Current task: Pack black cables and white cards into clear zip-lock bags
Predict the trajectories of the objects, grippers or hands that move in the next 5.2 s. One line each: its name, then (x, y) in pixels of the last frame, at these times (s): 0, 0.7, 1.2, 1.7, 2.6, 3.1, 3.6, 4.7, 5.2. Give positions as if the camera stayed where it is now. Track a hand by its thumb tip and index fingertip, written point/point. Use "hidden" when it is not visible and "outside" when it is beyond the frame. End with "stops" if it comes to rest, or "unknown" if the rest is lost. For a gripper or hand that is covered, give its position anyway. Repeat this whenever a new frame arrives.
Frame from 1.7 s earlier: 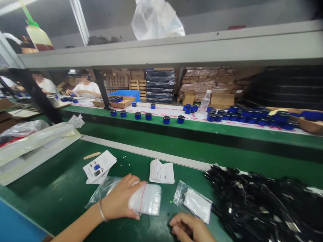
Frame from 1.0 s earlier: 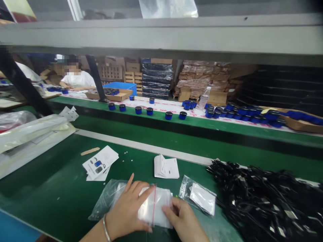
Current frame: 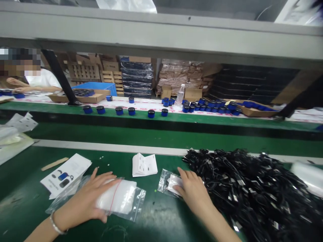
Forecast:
filled zip-lock bag with cable and card: (173, 184) (143, 204) (140, 211) (143, 208) (111, 221) hidden hidden hidden hidden
banded bundle of clear zip-lock bags: (105, 195) (98, 198) stops
single clear zip-lock bag: (131, 203) (131, 203) (131, 203) (131, 203) (131, 203) (131, 203) (131, 203) (142, 208) (149, 210)
left hand: (109, 222)/(120, 180) (147, 197)/(155, 193) (131, 193)/(160, 200) (126, 196)/(156, 211) (97, 227)/(101, 211) unknown
right hand: (176, 187)/(174, 174) (187, 206)/(175, 218) unknown

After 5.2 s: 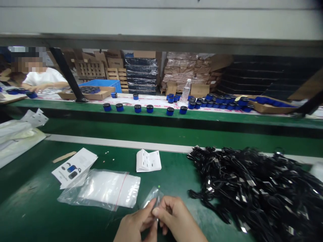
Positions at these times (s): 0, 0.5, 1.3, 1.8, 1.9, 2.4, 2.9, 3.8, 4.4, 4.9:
single clear zip-lock bag: (152, 204) (156, 201) (159, 199) (161, 199) (163, 200) (166, 202) (165, 204) (166, 204) (160, 206) (160, 204)
left hand: (155, 221)/(157, 198) (148, 221)/(150, 189) (150, 214)/(153, 191) (165, 218)/(163, 207) (163, 213)/(162, 225) (164, 218)/(162, 232) (161, 222)/(162, 234) (157, 205)/(156, 220) (157, 211)/(164, 211) (158, 210)/(163, 216)
right hand: (151, 208)/(161, 218) (158, 213)/(164, 223) (159, 211)/(162, 222) (162, 216)/(161, 225) (164, 214)/(165, 226) (167, 214)/(172, 229) (165, 217)/(175, 233) (171, 216)/(173, 236) (166, 209)/(173, 230) (165, 212)/(174, 230)

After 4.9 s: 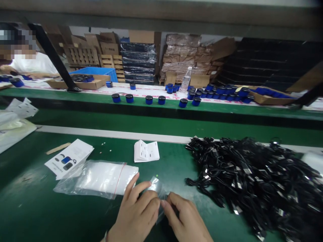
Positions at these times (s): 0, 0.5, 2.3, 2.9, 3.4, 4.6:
single clear zip-lock bag: (157, 193) (156, 198) hidden hidden (159, 197) (161, 200)
folded white instruction card: hidden hidden (147, 161) (152, 161) (151, 169) (152, 171)
left hand: (155, 199)/(160, 204) (147, 203)/(153, 209) unknown
right hand: (162, 200)/(171, 216) (163, 198)/(172, 216) (151, 159)/(150, 165) (153, 159)/(154, 166) (161, 173)/(163, 179) (153, 172)/(155, 175)

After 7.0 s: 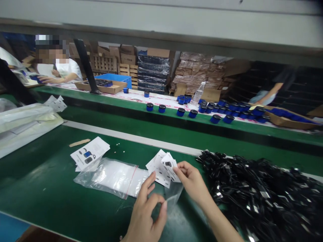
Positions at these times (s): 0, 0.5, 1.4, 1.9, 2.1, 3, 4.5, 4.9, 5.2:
single clear zip-lock bag: (172, 196) (184, 223) (185, 230) (187, 223) (187, 214) (219, 238) (204, 213) (187, 201) (186, 209)
folded white instruction card: (171, 167) (180, 169) (173, 198) (182, 205) (225, 197) outside outside outside outside
left hand: (160, 201)/(165, 206) (173, 214)/(172, 219) (167, 213)/(172, 218) (172, 215)/(175, 223) (170, 206)/(171, 209) (211, 233)/(209, 234) (200, 236)/outside (193, 235)/outside (194, 234)/outside
right hand: (173, 167)/(175, 172) (186, 168)/(184, 171) (172, 201)/(174, 200) (183, 198)/(183, 203) (229, 198)/(232, 210) outside outside unknown

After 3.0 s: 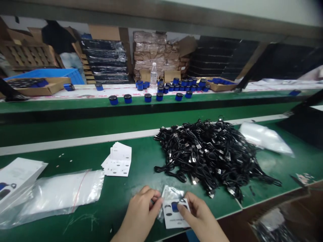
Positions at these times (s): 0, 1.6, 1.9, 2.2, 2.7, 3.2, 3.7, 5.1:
single clear zip-lock bag: (168, 198) (144, 190) (124, 188) (126, 196) (118, 191) (117, 193) (113, 195) (109, 206)
folded white instruction card: (176, 212) (154, 215) (149, 214) (145, 213) (143, 199) (145, 195) (143, 196) (140, 204)
left hand: (161, 198)/(161, 199) (140, 211)/(141, 220) (130, 214)/(136, 221) (132, 213)/(136, 221) (138, 205)/(136, 203) (134, 198)/(136, 197) (130, 197)/(132, 203) (127, 206)/(127, 214)
right hand: (175, 202)/(186, 211) (163, 220)/(155, 231) unknown

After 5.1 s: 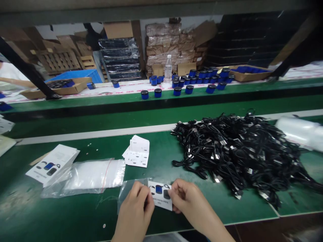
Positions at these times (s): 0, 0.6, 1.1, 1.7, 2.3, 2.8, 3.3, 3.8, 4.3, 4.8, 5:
single clear zip-lock bag: (132, 191) (139, 183) (145, 183) (142, 183) (144, 181) (132, 178) (132, 178) (132, 178) (132, 178) hidden hidden
folded white instruction card: (160, 194) (151, 191) (151, 194) (150, 190) (155, 186) (162, 186) (154, 188) (152, 194) (152, 187) stops
left hand: (148, 193)/(148, 201) (149, 194)/(151, 201) (147, 195)/(148, 201) (147, 193)/(150, 198) (150, 187)/(151, 193) (159, 183)/(156, 172) (145, 182)/(151, 183) (146, 178)/(149, 173) (146, 187)/(146, 179) (139, 179)/(137, 172) (129, 175)/(142, 174)
right hand: (169, 191)/(173, 200) (156, 199)/(159, 196) (157, 201)/(157, 188) (159, 197)/(153, 197) (167, 186)/(170, 198) (170, 195)/(167, 189) (164, 186)/(165, 196) (161, 196)/(170, 205) (163, 188)/(175, 196) (170, 179)/(171, 187) (167, 181)/(166, 186)

